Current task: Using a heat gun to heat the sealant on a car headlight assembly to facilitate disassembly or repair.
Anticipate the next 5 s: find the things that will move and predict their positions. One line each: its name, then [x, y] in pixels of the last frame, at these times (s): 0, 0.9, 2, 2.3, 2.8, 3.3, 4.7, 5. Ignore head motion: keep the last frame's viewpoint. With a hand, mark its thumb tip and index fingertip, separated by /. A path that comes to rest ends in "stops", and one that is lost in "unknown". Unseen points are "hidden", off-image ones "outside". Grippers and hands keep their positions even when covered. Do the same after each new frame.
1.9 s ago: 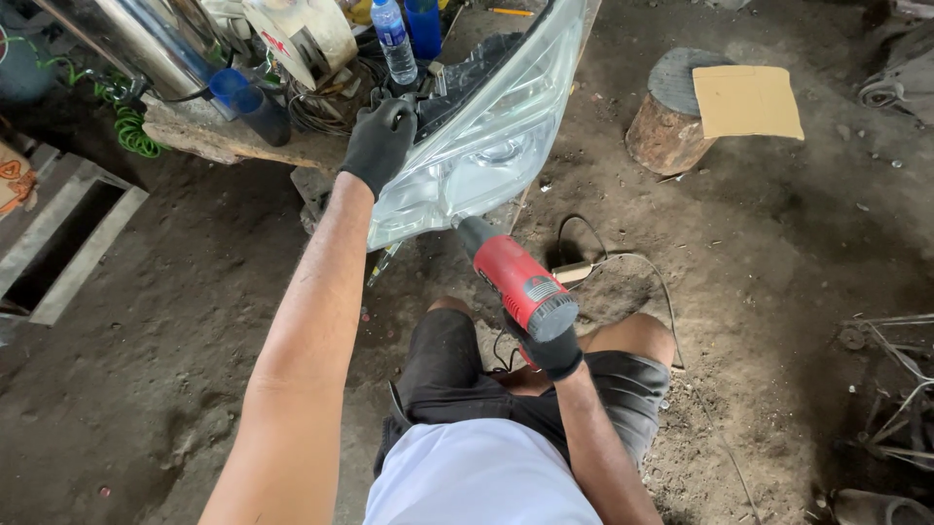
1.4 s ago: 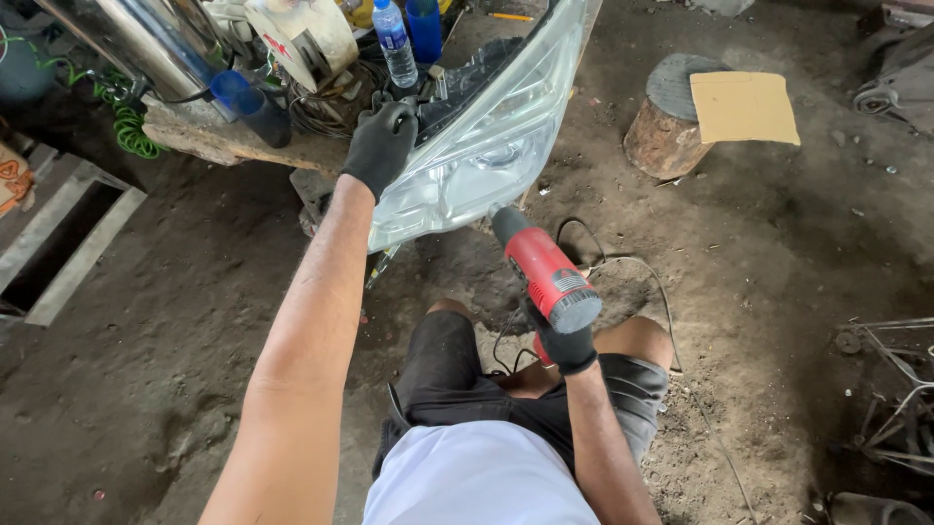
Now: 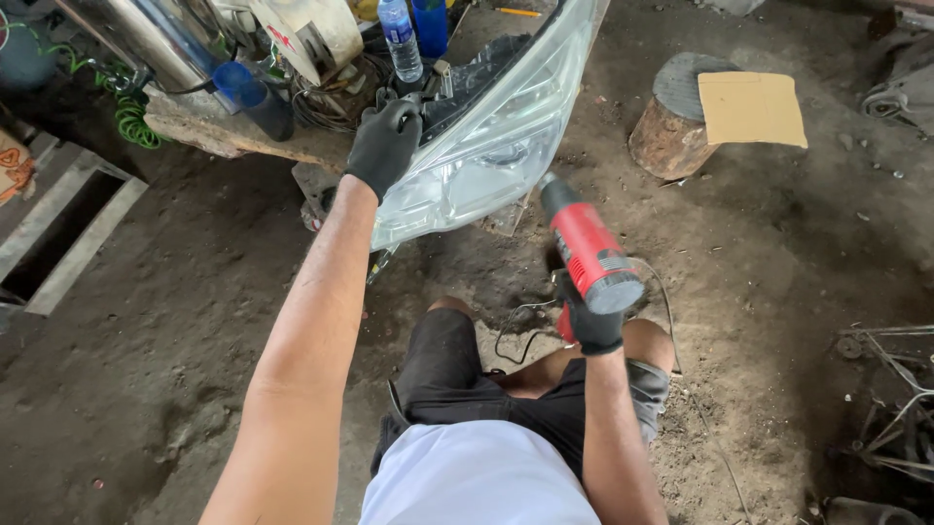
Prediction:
red heat gun: [588, 251] [528, 277] [568, 243] [600, 231] [542, 265] [554, 271] [473, 308] [503, 297]
right hand: [563, 280]/[573, 266] [516, 312]/[515, 291] [539, 276]/[548, 262] [567, 264]/[571, 257] [522, 298]/[529, 274] [532, 302]/[540, 277] [475, 354]/[466, 328] [491, 337]/[488, 315]

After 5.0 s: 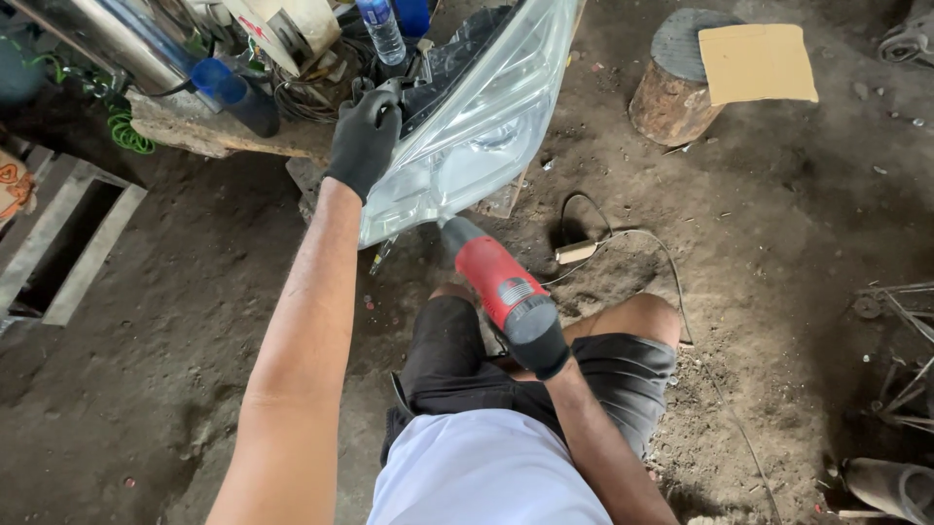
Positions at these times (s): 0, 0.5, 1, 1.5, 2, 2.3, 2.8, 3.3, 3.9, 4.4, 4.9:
red heat gun: [501, 281] [543, 263] [545, 264] [498, 281] [544, 256] [572, 237] [546, 250] [501, 272] [513, 288] [527, 293] [551, 280]
car headlight assembly: [466, 114] [468, 113] [468, 115] [469, 113] [469, 108] [483, 97] [480, 92] [493, 94] [487, 117] [462, 131] [462, 134]
left hand: [395, 112]/[393, 100] [398, 113]/[395, 101] [397, 114]/[396, 103] [396, 113]/[395, 101] [397, 106]/[399, 93] [404, 110]/[397, 91] [409, 104]/[402, 86] [417, 103]/[417, 89] [412, 121]/[416, 105] [409, 126]/[376, 78] [402, 117]/[368, 98]
right hand: [492, 323]/[487, 301] [523, 299]/[526, 275] [525, 292]/[531, 271] [489, 315]/[487, 293] [530, 291]/[531, 270] [554, 276]/[560, 273] [531, 289]/[536, 264] [501, 318]/[496, 300] [512, 327]/[500, 302] [526, 336]/[515, 314] [539, 320]/[543, 294]

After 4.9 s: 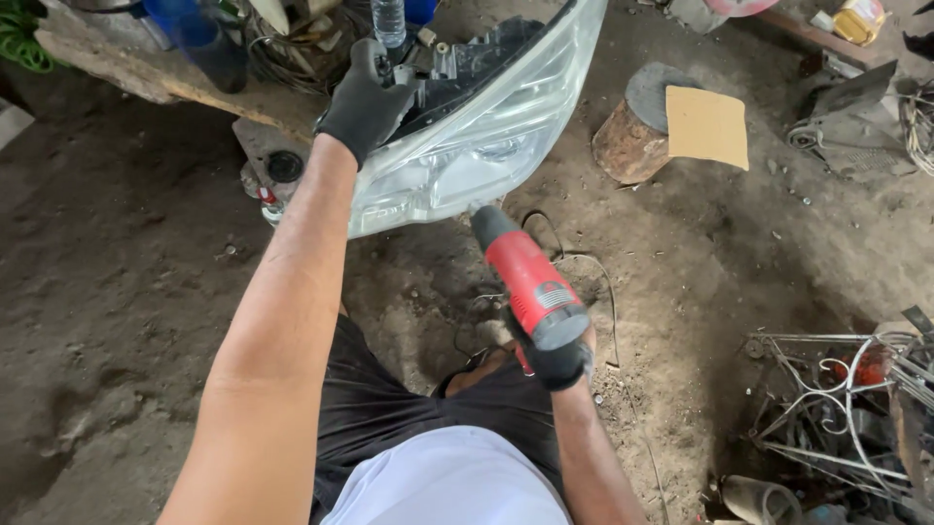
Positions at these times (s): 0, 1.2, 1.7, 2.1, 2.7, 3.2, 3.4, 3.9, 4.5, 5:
red heat gun: [530, 280] [547, 275] [560, 286] [480, 292] [494, 305] [544, 280] [541, 280] [467, 316] [451, 316] [476, 311]
car headlight assembly: [470, 117] [478, 115] [500, 128] [485, 120] [486, 115] [491, 117] [491, 115] [499, 116] [489, 119] [492, 122]
left hand: [414, 82]/[380, 50] [406, 80]/[383, 51] [422, 82]/[407, 64] [393, 77]/[380, 58] [409, 86]/[391, 62] [412, 87]/[400, 68] [417, 84]/[404, 70] stops
right hand: [511, 317]/[520, 292] [518, 310]/[525, 294] [545, 295]/[554, 266] [521, 337]/[525, 305] [499, 339]/[503, 306] [508, 336]/[512, 300] [500, 341]/[503, 306] [453, 367]/[452, 335] [478, 339]/[454, 329] [502, 328]/[468, 323]

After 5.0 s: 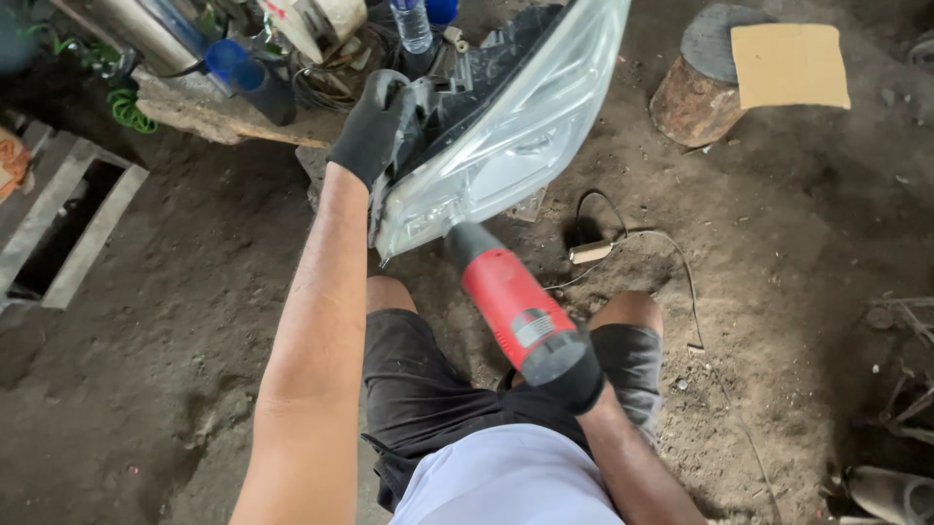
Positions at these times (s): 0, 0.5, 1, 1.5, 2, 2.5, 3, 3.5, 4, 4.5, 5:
red heat gun: [515, 305] [532, 292] [528, 300] [538, 289] [543, 289] [493, 322] [530, 298] [593, 268] [536, 298] [585, 273] [532, 297]
left hand: [412, 94]/[405, 85] [400, 97]/[396, 87] [404, 97]/[401, 88] [409, 98]/[401, 91] [404, 96]/[393, 93] stops
right hand: [544, 319]/[509, 318] [531, 350]/[517, 312] [539, 345]/[531, 320] [529, 354]/[527, 313] [540, 336]/[530, 308] [507, 374]/[499, 344] [534, 357]/[533, 334] [564, 303]/[573, 281] [531, 341]/[523, 311] [559, 309]/[566, 287] [532, 333]/[524, 305]

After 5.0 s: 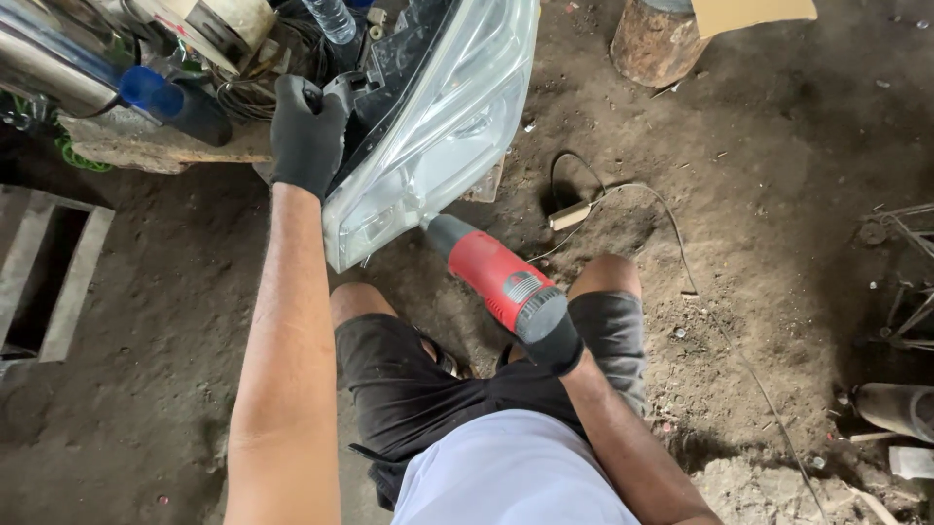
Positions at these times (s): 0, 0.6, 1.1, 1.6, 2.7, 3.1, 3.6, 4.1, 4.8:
red heat gun: [495, 277] [555, 229] [587, 191] [578, 207] [591, 187] [548, 231] [527, 254] [511, 270] [496, 284]
right hand: [500, 313]/[487, 287] [540, 270]/[539, 245] [557, 231]/[570, 202] [549, 250]/[559, 227] [556, 233]/[569, 208] [534, 272]/[536, 249] [525, 299]/[525, 270] [534, 307]/[527, 282] [509, 326]/[501, 298]

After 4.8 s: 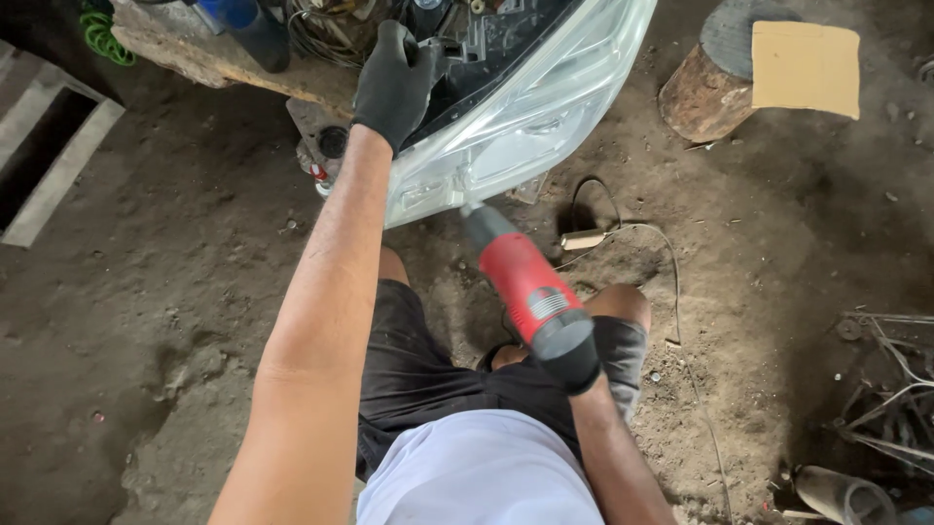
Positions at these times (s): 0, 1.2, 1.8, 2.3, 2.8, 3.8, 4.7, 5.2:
red heat gun: [527, 283] [489, 293] [475, 304] [544, 269] [524, 284] [512, 290] [538, 278] [576, 268]
right hand: [528, 327]/[528, 298] [499, 348]/[495, 324] [533, 307]/[496, 306] [540, 321]/[515, 301] [523, 335]/[525, 303] [562, 315]/[532, 305] [541, 331]/[537, 310] [571, 309]/[570, 274]

